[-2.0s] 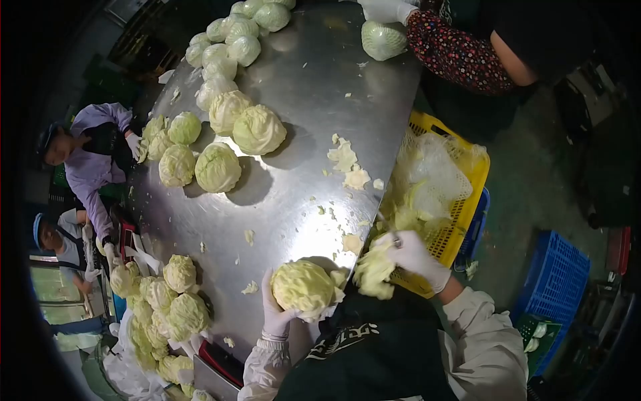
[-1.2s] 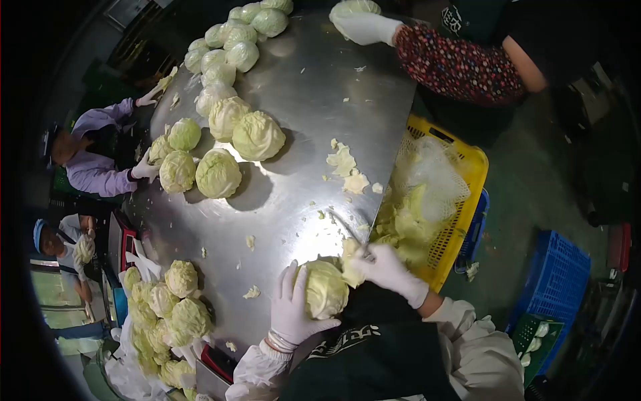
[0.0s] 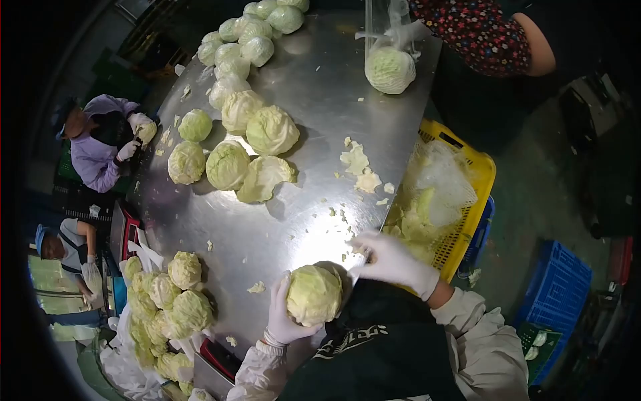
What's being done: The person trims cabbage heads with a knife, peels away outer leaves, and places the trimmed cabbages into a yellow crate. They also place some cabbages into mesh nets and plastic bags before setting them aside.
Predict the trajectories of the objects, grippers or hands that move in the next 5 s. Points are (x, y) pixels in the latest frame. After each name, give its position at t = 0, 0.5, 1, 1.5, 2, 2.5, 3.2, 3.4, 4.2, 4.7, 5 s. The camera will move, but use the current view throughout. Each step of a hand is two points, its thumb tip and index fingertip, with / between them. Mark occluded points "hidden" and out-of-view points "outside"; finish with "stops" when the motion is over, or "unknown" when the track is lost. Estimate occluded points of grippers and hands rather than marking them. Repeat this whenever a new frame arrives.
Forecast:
curved knife: (355, 248) (320, 242) (346, 225) (393, 226) (369, 255) (372, 260) (374, 264) (402, 229) (348, 268) (391, 224) (384, 234)
pale yellow-green cabbage: (314, 295) (315, 294) (309, 292) (320, 287) (319, 278) (323, 281) (323, 302) (319, 308) (322, 311) (190, 289) (150, 328)
narrow cabbage leaf: hidden hidden hidden hidden hidden hidden (360, 274) (375, 251) hidden hidden hidden
left hand: (322, 323)/(290, 276) (322, 321)/(296, 273) (306, 317)/(283, 267) (314, 308)/(296, 268) (310, 297)/(299, 266) (296, 292)/(316, 270) (310, 331)/(304, 267) (294, 297)/(311, 268) (294, 326)/(315, 265) (177, 316)/(179, 289) (141, 337)/(146, 324)
right hand: (357, 264)/(353, 241) (343, 260)/(343, 246) (354, 246)/(352, 216) (391, 253)/(391, 246) (368, 275)/(377, 271) (358, 270)/(357, 257) (365, 266)/(369, 263) (398, 230)/(401, 229) (342, 270)/(345, 264) (396, 241)/(397, 232) (392, 251)/(392, 237)

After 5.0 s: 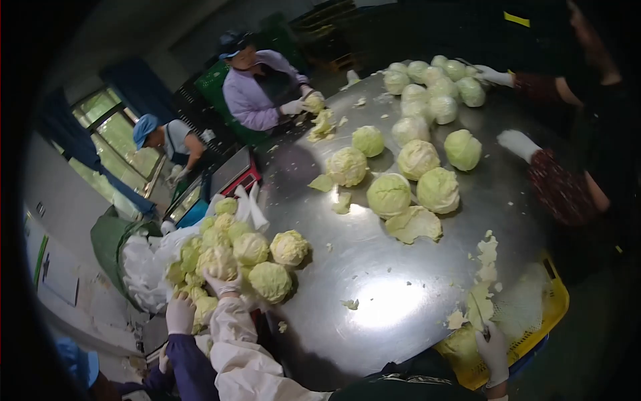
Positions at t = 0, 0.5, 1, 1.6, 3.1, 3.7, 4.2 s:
curved knife: (481, 319) (459, 321) (468, 331) (450, 334) (473, 329) (452, 315) (456, 312)
light green cabbage: (390, 195) (390, 195) (394, 201) (420, 319) (429, 324) (432, 318) (431, 317)
left hand: (205, 266)/(217, 259) (304, 224)/(285, 200) (404, 221)/(408, 182) (428, 343)/(420, 290) (422, 349)/(432, 302) (444, 329)/(432, 293) (446, 329)/(429, 296)
right hand: (479, 335)/(484, 324) (458, 343)/(467, 328) (469, 353)/(475, 340) (453, 354)/(462, 340) (473, 340)/(478, 326) (459, 333)/(473, 308) (463, 329)/(476, 308)

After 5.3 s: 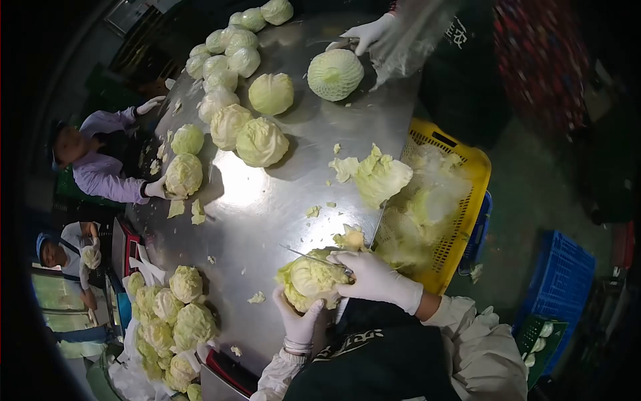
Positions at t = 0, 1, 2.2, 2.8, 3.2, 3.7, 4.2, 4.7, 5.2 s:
curved knife: (320, 261) (344, 267) (346, 263) (351, 241) (394, 195) (341, 269) (366, 266) (382, 232) (347, 262)
light green cabbage: (312, 281) (331, 275) (350, 275) (351, 273) (341, 289) (338, 286) (341, 285) (336, 289) (347, 294)
left hand: (324, 301)/(289, 281) (355, 298)/(302, 267) (372, 294)/(332, 264) (372, 295)/(334, 265) (355, 316)/(319, 285) (361, 308)/(317, 280) (361, 307)/(315, 276) (348, 319)/(311, 283) (360, 323)/(333, 288)
right hand: (336, 284)/(334, 256) (359, 286)/(358, 249) (370, 279)/(371, 243) (374, 259)/(373, 237) (402, 215)/(401, 203) (357, 296)/(357, 258) (352, 292)/(365, 262) (384, 255)/(391, 249) (365, 296)/(358, 273)

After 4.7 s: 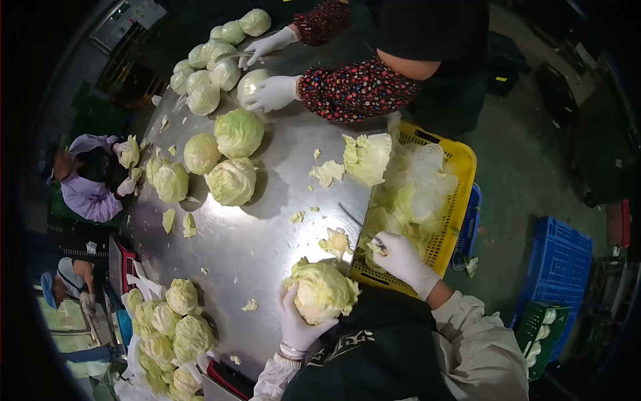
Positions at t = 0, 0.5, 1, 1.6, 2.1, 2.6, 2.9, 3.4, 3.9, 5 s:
curved knife: (365, 231) (331, 263) (350, 252) (372, 240) (349, 265) (317, 269) (328, 263) (354, 240) (347, 220) (342, 272)
light green cabbage: (322, 291) (333, 295) (310, 286) (303, 278) (304, 281) (312, 280) (318, 276) (311, 281) (285, 303) (315, 291)
yellow-green outer leaf: hidden (323, 271) (333, 254) stops
torn pale cabbage leaf: hidden hidden hidden hidden hidden hidden hidden (360, 248) (344, 231) hidden
left hand: (338, 319)/(297, 285) (350, 322)/(319, 289) (317, 308)/(288, 277) (295, 291)/(276, 270) (296, 296)/(280, 272) (314, 298)/(285, 276) (324, 297)/(294, 274) (309, 306)/(281, 273) (279, 314)/(261, 290) (330, 317)/(290, 283)
right hand: (369, 253)/(375, 248) (351, 296)/(343, 273) (399, 247)/(410, 216) (362, 252)/(366, 230) (348, 273)/(348, 265) (337, 295)/(332, 263) (351, 276)/(346, 265) (353, 268)/(351, 250) (346, 250)/(353, 229) (342, 296)/(338, 277)

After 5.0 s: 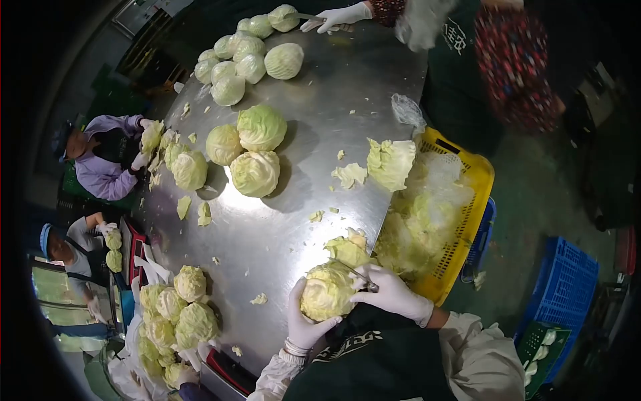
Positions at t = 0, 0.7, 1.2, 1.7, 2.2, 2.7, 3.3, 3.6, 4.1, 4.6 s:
curved knife: (357, 275) (393, 230) (364, 305) (377, 264) (360, 286) (352, 288) (409, 249) (398, 281) (351, 281) (357, 275)
light green cabbage: (329, 292) (318, 306) (313, 297) (221, 305) (170, 369) hidden hidden hidden hidden hidden
crinkled pale cabbage: (254, 173) (254, 173) (254, 173) (254, 173) (254, 173) (254, 173) (249, 177) (266, 196) (328, 281) (332, 278)
left hand: (340, 318)/(304, 281) (300, 320)/(304, 293) (288, 310)/(307, 283) (199, 323)/(209, 295) (159, 370)/(160, 358) (168, 357)/(171, 348) (237, 176)/(232, 181) (262, 201)/(245, 196) (334, 294)/(310, 263) (340, 285)/(311, 259)
right hand: (354, 298)/(353, 280) (393, 263)/(399, 253) (373, 296)/(373, 292) (372, 289)/(371, 272) (367, 312)/(363, 298) (356, 315)/(355, 299) (409, 280)/(411, 272) (398, 291)/(400, 277) (369, 303)/(371, 288) (372, 295)/(380, 290)

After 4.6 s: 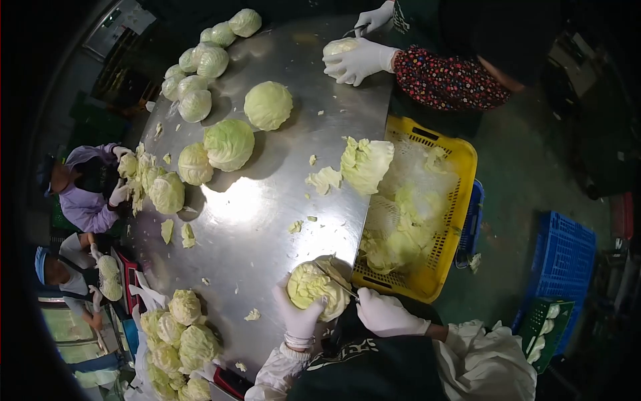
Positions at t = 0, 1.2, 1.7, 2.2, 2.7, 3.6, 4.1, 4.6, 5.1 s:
curved knife: (343, 286) (327, 287) (360, 236) (346, 273) (319, 298) (359, 221) (351, 280) (312, 282) (304, 274)
crinkled pale cabbage: (319, 290) (322, 293) (320, 304) (306, 300) (317, 296) (320, 301) (321, 294) (327, 297) (327, 299)
left hand: (325, 298)/(294, 275) (334, 301)/(301, 276) (327, 321)/(294, 285) (301, 319)/(273, 284) (329, 303)/(285, 282) (325, 322)/(291, 285) (332, 315)/(295, 288) (337, 318)/(316, 290) (333, 321)/(318, 288)
right hand: (360, 305)/(368, 298) (350, 299)/(347, 270) (369, 251)/(369, 253) (344, 293)/(343, 256) (345, 306)/(337, 277) (366, 239)/(367, 235) (343, 293)/(346, 274) (335, 302)/(330, 278) (328, 305)/(321, 269)

